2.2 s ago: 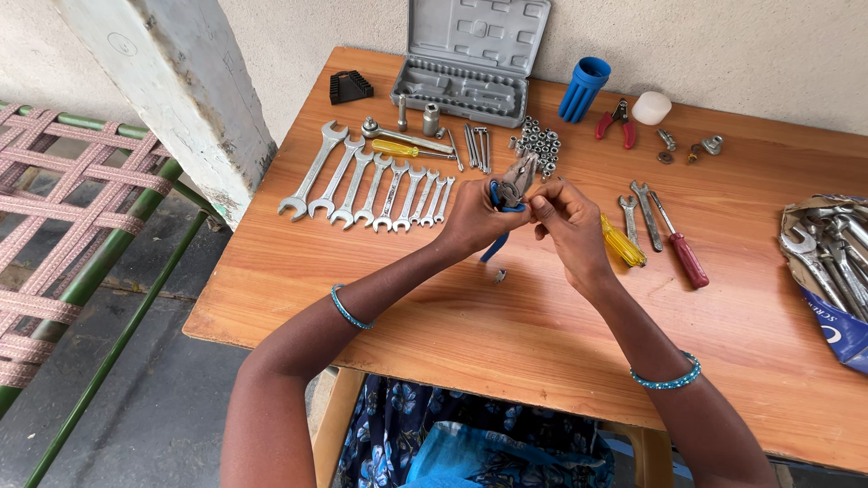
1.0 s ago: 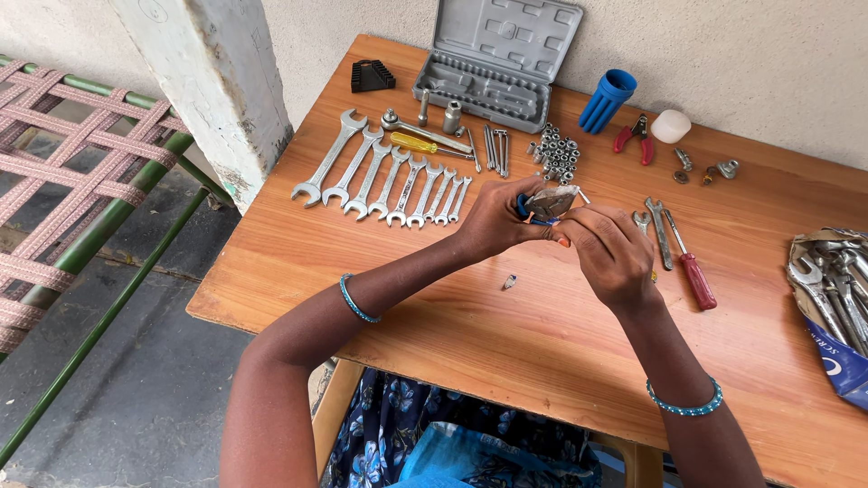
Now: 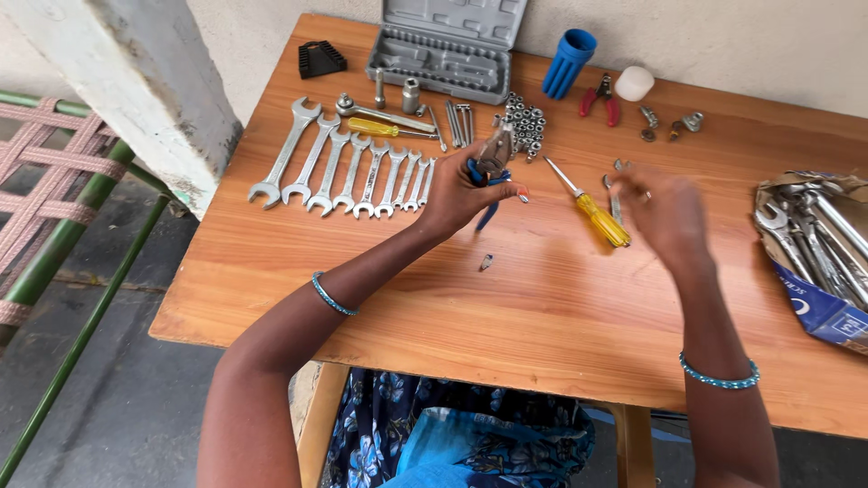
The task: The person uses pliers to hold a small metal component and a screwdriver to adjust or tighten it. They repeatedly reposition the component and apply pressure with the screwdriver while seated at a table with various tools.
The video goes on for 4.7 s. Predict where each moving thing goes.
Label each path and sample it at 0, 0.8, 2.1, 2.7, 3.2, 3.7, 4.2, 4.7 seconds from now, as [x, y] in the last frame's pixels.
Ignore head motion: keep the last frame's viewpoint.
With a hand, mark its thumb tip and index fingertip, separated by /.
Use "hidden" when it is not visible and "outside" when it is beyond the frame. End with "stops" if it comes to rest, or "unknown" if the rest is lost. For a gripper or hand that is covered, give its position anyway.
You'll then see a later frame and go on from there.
large yellow-handled screwdriver: [590, 207] [609, 187] [545, 11] [570, 21] [569, 15] [576, 27] [588, 27] [597, 27]
left hand: [521, 192]/[505, 167] [518, 198]/[512, 190] [518, 181]/[517, 172] [519, 183]/[516, 179] stops
right hand: [613, 189]/[612, 178] [600, 210]/[609, 197] [701, 101]/[679, 101] [657, 91]/[688, 48] [653, 91]/[685, 55] [634, 73]/[671, 36] [639, 71]/[679, 34] [644, 71]/[685, 35]

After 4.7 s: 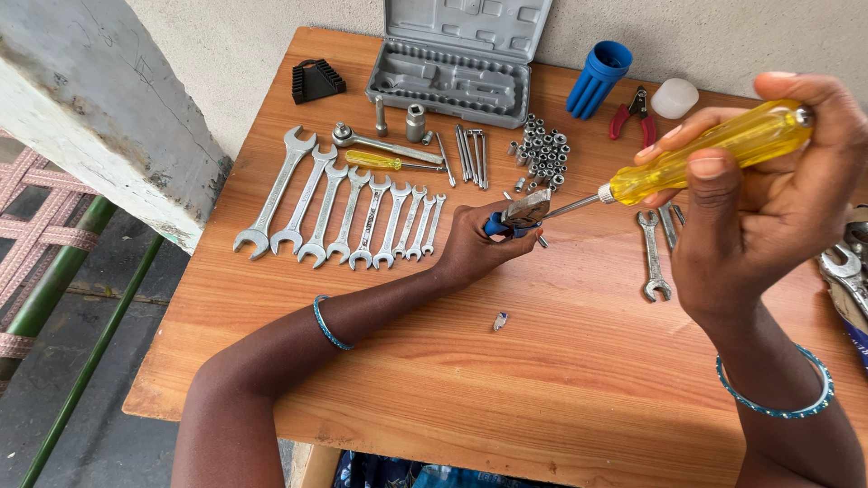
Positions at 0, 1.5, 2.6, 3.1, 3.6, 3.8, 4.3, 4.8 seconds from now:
blue-handled pliers: [515, 217] [511, 200] [513, 207] [508, 245] [508, 225] stops
large yellow-handled screwdriver: [654, 176] [643, 169] [665, 178] [614, 183] [703, 209] [683, 207] [668, 194] [673, 191]
left hand: [537, 237]/[534, 225] [536, 227]/[525, 233] [537, 233]/[527, 235] [537, 266]/[530, 256] [535, 249]/[525, 255] stops
right hand: [705, 153]/[765, 101] [692, 126]/[730, 100] [715, 133]/[766, 108] [643, 117]/[681, 78] [798, 161]/[851, 128] [765, 163]/[814, 132] [750, 142]/[791, 113] [746, 141]/[793, 113]

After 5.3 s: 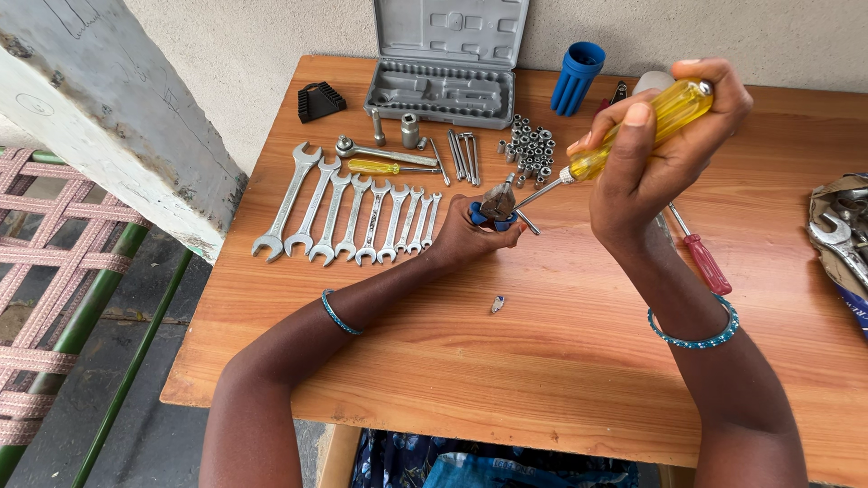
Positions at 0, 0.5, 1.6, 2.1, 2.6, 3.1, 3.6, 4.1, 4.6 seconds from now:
blue-handled pliers: [495, 206] [496, 199] [496, 198] [497, 199] [502, 191] [475, 146] [496, 136] [527, 158] [584, 171]
large yellow-handled screwdriver: [597, 157] [576, 156] [601, 154] [604, 153] [581, 149] [622, 170] [540, 189] [559, 236] [594, 303]
left hand: [522, 230]/[509, 235] [521, 224]/[511, 232] [524, 223]/[513, 229] [523, 224]/[511, 230] [525, 224]/[518, 222] [481, 167]/[497, 159] [467, 85]/[487, 142] [508, 101]/[521, 156] [595, 116]/[593, 154]
right hand: [646, 105]/[679, 80] [618, 101]/[661, 67] [655, 99]/[686, 73] [662, 101]/[697, 73] [620, 92]/[652, 64] [628, 83]/[629, 74] [506, 174]/[520, 181] [528, 215]/[540, 223] [586, 235]/[570, 236]

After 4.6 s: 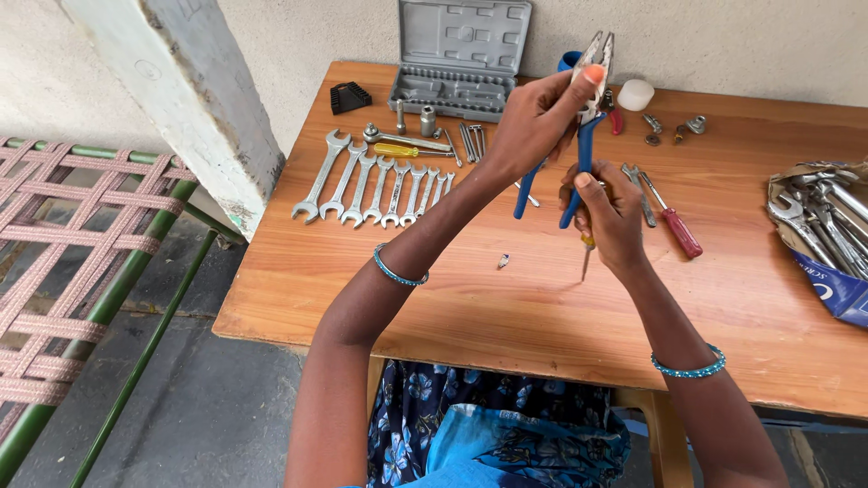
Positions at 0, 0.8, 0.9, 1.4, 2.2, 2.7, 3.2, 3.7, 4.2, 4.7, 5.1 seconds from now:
blue-handled pliers: [580, 125] [539, 154] [538, 153] [553, 171] [602, 135] [584, 147] [572, 144] [570, 151] [603, 142] [594, 151] [565, 174]
large yellow-handled screwdriver: [589, 233] [571, 253] [571, 257] [600, 239] [613, 240] [613, 233] [612, 227] [615, 238] [633, 236] [632, 234] [618, 233]
left hand: [588, 77]/[587, 115] [551, 93]/[551, 134] [551, 99]/[558, 131] [411, 230]/[548, 133] [472, 217]/[529, 179] [416, 132]/[415, 111] [266, 114]/[180, 88] [248, 148]/[227, 136] [238, 135]/[239, 137] [274, 159]/[278, 162] [551, 204]/[565, 213]
right hand: [582, 175]/[569, 182] [544, 192]/[540, 213] [553, 193]/[546, 207] [570, 223]/[572, 227] [609, 192]/[600, 199] [595, 191]/[595, 196] [589, 197]/[594, 212] [589, 206]/[592, 216] [617, 197]/[612, 209] [614, 203]/[612, 214] [587, 222]/[589, 217]

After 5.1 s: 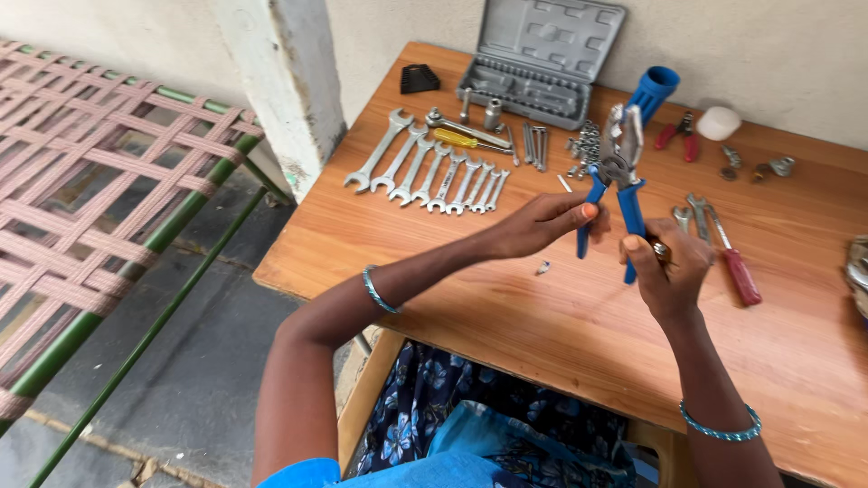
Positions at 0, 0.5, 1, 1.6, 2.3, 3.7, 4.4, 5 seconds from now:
blue-handled pliers: [616, 184] [583, 184] [588, 206] stops
large yellow-handled screwdriver: [659, 252] [666, 234] [758, 170] [653, 190] [688, 171] [719, 171] [722, 157] [730, 151]
left hand: [596, 211]/[608, 224] [584, 182]/[560, 206] [580, 195]/[569, 210] [577, 194]/[570, 209] [579, 196]/[565, 215] stops
right hand: [629, 236]/[632, 233] [638, 198]/[643, 197] outside/[837, 160] [767, 120]/[738, 153] [811, 96]/[777, 141] [807, 123]/[761, 165] [790, 108]/[753, 148] [793, 99]/[756, 143]

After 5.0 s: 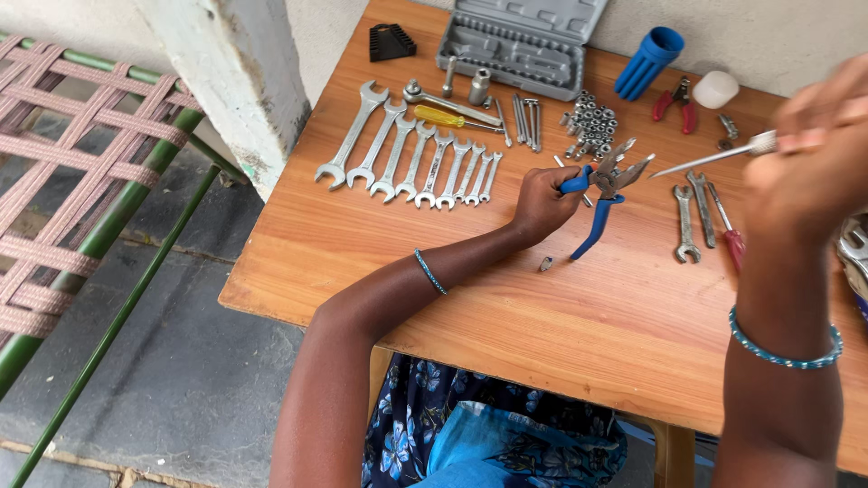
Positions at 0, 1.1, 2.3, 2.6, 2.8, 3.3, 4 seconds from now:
large yellow-handled screwdriver: [784, 137] [733, 149] [737, 146] [733, 152] [794, 160] [781, 211] [715, 178]
left hand: [588, 178]/[574, 198] [591, 174]/[571, 199] [590, 171]/[580, 191] [589, 171]/[586, 181] [589, 173]/[587, 179] [587, 180]/[574, 197] [587, 176]/[577, 195]
right hand: outside/[817, 128] [850, 82]/[798, 134] [859, 78]/[808, 129] [826, 101]/[788, 128] outside/[852, 162] outside/[844, 226] [845, 131]/[777, 161]

